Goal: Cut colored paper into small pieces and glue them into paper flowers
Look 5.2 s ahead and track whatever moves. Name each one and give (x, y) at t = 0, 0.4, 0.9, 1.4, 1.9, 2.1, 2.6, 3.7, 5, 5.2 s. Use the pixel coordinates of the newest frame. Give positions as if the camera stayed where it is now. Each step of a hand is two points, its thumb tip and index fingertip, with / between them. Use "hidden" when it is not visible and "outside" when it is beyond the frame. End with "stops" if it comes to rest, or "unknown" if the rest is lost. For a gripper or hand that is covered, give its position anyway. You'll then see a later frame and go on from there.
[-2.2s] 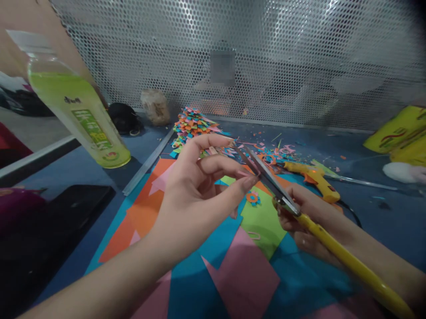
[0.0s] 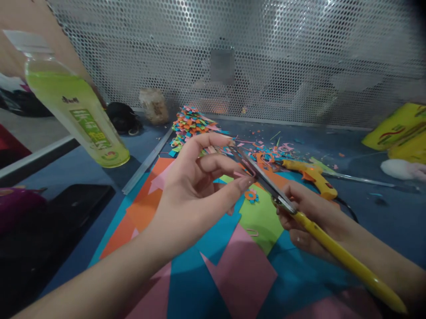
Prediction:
scissors with yellow and red handles: (292, 209) (289, 204) (289, 209) (285, 202) (303, 181) (300, 182) (294, 188) (281, 192) (284, 176) (282, 177)
thin pink paper strip: (251, 174) (250, 170) (250, 173) (251, 175) (262, 187) (268, 194) (266, 199) (263, 205) hidden hidden
left hand: (254, 179)/(230, 147) (253, 177)/(229, 147) (251, 181)/(228, 152) (250, 179)/(230, 148) (257, 186)/(241, 154) (264, 193)/(247, 163) (266, 203)/(254, 179) (263, 205)/(255, 180) (249, 222)/(267, 194) (256, 209)/(250, 174)
right hand: (279, 236)/(283, 217) (276, 229)/(284, 215) (283, 233)/(279, 216) (270, 220)/(280, 212) (272, 200)/(292, 184) (271, 200)/(293, 182) (268, 203)/(292, 183) (261, 209)/(281, 189) (267, 189)/(287, 173) (266, 193)/(284, 175)

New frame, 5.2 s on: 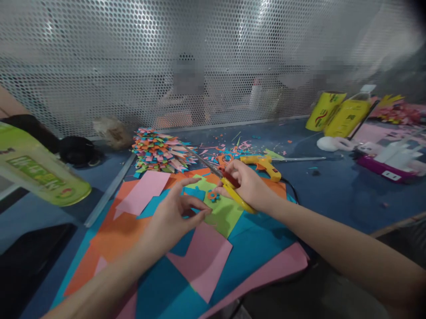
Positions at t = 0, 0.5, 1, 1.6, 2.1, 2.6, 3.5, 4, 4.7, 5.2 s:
scissors with yellow and red handles: (224, 179) (224, 180) (224, 177) (220, 187) (223, 194) (222, 193) (224, 188) (223, 205) (220, 200) (224, 205)
thin pink paper strip: hidden hidden (211, 202) (210, 205) (211, 213) (213, 209) (209, 205) (183, 186) (171, 183) (172, 190)
left hand: (209, 211)/(202, 182) (210, 223)/(215, 186) (208, 202)/(195, 173) (210, 200)/(197, 179) (209, 207)/(202, 185) (209, 207)/(200, 186) (205, 204)/(198, 182) (179, 186)/(165, 178) (169, 184)/(154, 181) (174, 190)/(155, 187)
right hand: (212, 195)/(227, 176) (211, 194)/(226, 176) (209, 195)/(225, 175) (203, 207)/(222, 183) (206, 213)/(223, 190) (205, 212)/(224, 188) (204, 213)/(223, 190) (209, 222)/(217, 205) (208, 221)/(217, 216) (211, 225)/(214, 219)

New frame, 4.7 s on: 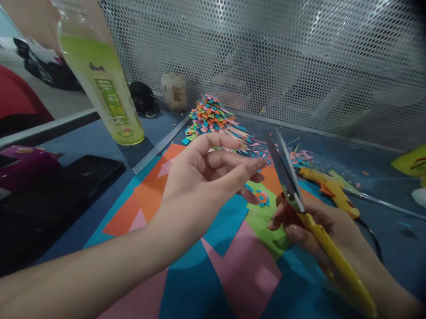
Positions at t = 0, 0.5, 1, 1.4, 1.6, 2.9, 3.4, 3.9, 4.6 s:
scissors with yellow and red handles: (300, 208) (302, 217) (302, 218) stops
thin pink paper strip: (268, 161) (274, 171) stops
left hand: (262, 161)/(242, 149) (270, 172)/(247, 157) (271, 175)/(249, 158) (269, 175)/(247, 157) (267, 174)/(248, 159) (269, 174)/(248, 158) (268, 177)/(252, 162) (270, 177)/(254, 163) (268, 173)/(246, 153)
right hand: (277, 228)/(281, 224) (276, 234)/(275, 225) (275, 236)/(279, 227) (279, 235)/(274, 220) stops

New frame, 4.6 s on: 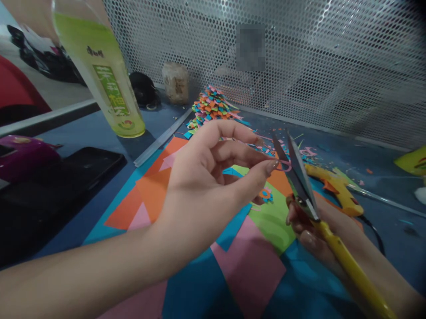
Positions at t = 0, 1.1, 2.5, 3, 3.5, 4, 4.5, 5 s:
scissors with yellow and red handles: (313, 215) (308, 216) (309, 216) hidden hidden (312, 217) (296, 199) (289, 190)
thin pink paper strip: (285, 165) (278, 159) (282, 164) (282, 164) (281, 163) (282, 164) (274, 166) (262, 160)
left hand: (280, 166)/(257, 144) (276, 162)/(259, 142) (280, 174)/(257, 143) (281, 175)/(259, 144) (280, 173)/(259, 144) (280, 173)/(258, 144) (275, 169)/(260, 146) (266, 164)/(264, 158)
right hand: (289, 233)/(287, 225) (279, 230)/(282, 225) (289, 236)/(284, 228) unknown

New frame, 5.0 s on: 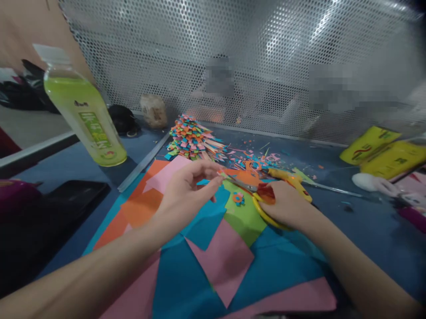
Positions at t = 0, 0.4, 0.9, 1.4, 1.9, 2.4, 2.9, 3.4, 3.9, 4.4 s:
yellow hot glue gun: (293, 181) (293, 181) (296, 172) (298, 163) (301, 155) (314, 137) (328, 141) (336, 141) stops
left hand: (224, 178)/(224, 174) (223, 195)/(226, 196) (242, 204)/(243, 185) (241, 188)/(245, 187) (257, 162)/(248, 143) (247, 165)/(237, 164) (230, 165)/(229, 163) (253, 172)/(253, 167) (260, 143)/(257, 138) (259, 167)/(251, 164)
right hand: (258, 198)/(261, 194) (278, 175)/(289, 173) unknown

